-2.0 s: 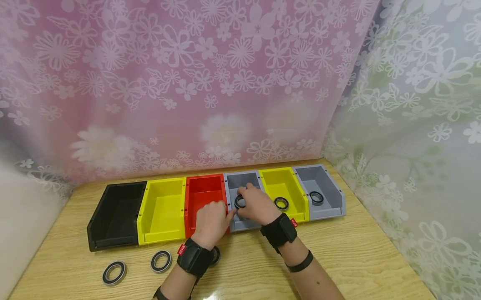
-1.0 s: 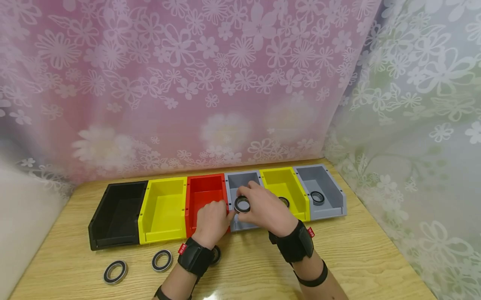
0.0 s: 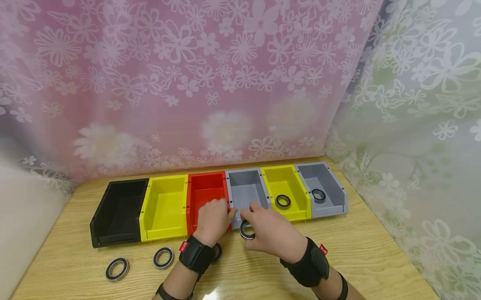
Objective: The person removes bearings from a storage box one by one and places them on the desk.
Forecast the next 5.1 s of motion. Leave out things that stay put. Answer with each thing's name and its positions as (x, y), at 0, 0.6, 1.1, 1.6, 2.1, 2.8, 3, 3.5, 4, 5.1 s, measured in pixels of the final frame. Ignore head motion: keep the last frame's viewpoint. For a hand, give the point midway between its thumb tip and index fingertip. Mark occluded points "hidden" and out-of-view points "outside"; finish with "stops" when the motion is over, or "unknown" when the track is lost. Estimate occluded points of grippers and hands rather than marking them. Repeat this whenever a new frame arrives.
black and silver ring bearing: (248, 230) (248, 244) (248, 245) (249, 246) (248, 249) (249, 249) (254, 250) stops
left hand: (235, 214) (235, 214) (235, 214) (235, 214) (235, 213) (235, 214) (235, 214) (235, 214) (235, 213) (271, 204)
right hand: (248, 231) (248, 246) (249, 246) (249, 247) (249, 249) (251, 243) (250, 234) (257, 197) (269, 188) (284, 183)

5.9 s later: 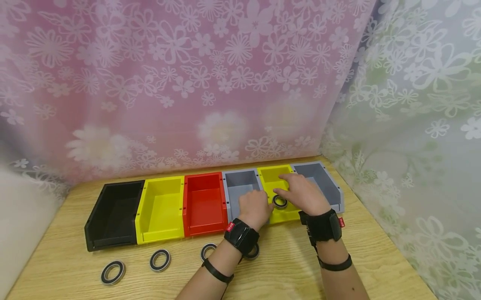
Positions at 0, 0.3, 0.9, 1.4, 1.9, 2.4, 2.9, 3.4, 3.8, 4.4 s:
right hand: (280, 184) (279, 186) (278, 194) (281, 201) (281, 203) (280, 204) (280, 203) (279, 204) (278, 202) (279, 197)

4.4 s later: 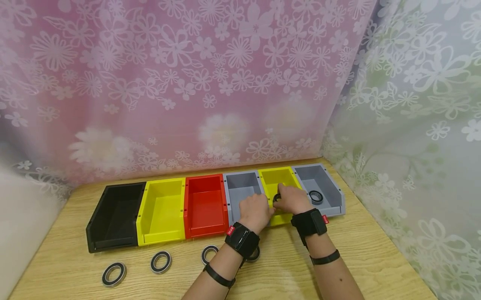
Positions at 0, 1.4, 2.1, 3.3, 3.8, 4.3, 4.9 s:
black and silver ring bearing: (278, 199) (280, 195) (283, 194) (285, 206) (289, 213) (290, 220) (290, 226)
right hand: (280, 199) (282, 195) (284, 193) (284, 206) (287, 214) (289, 221) (290, 228)

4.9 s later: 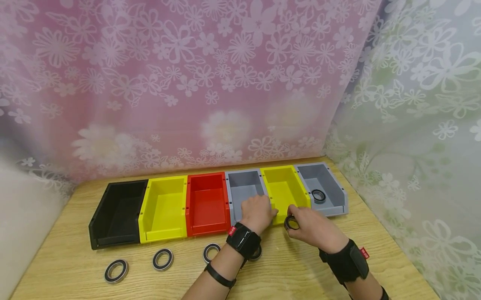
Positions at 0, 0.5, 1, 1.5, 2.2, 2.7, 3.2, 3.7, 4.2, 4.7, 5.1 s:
black and silver ring bearing: (292, 223) (292, 229) (290, 231) (290, 232) (289, 236) (290, 239) (290, 240) (290, 242) (292, 247) stops
right hand: (292, 226) (293, 231) (292, 232) (292, 233) (293, 238) (294, 242) (294, 243) (294, 244) (295, 240) (295, 240) (294, 236)

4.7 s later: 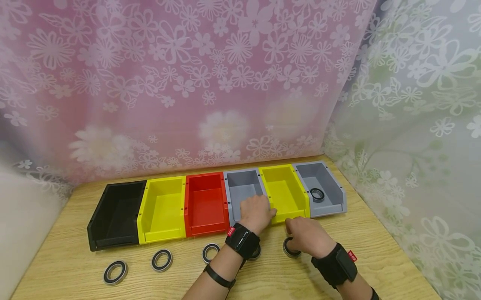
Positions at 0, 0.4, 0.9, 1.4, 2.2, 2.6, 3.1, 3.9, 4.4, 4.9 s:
left hand: (274, 212) (274, 212) (273, 212) (274, 213) (274, 213) (275, 213) (274, 212) (275, 209) (282, 196) (296, 189)
right hand: (295, 240) (293, 235) (284, 214) (279, 196) (283, 183) (293, 178) (306, 174) (316, 174) stops

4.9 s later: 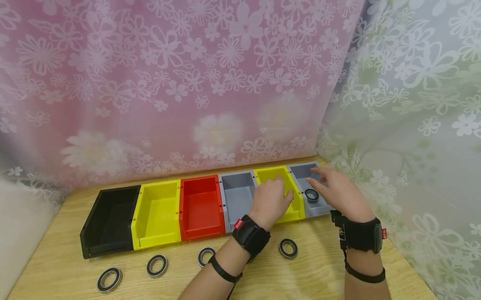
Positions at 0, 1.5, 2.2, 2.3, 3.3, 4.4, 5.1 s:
left hand: (290, 190) (310, 208) (310, 205) (309, 203) stops
right hand: (310, 175) (312, 175) (310, 176) (309, 176) (307, 175) (310, 190) (309, 195)

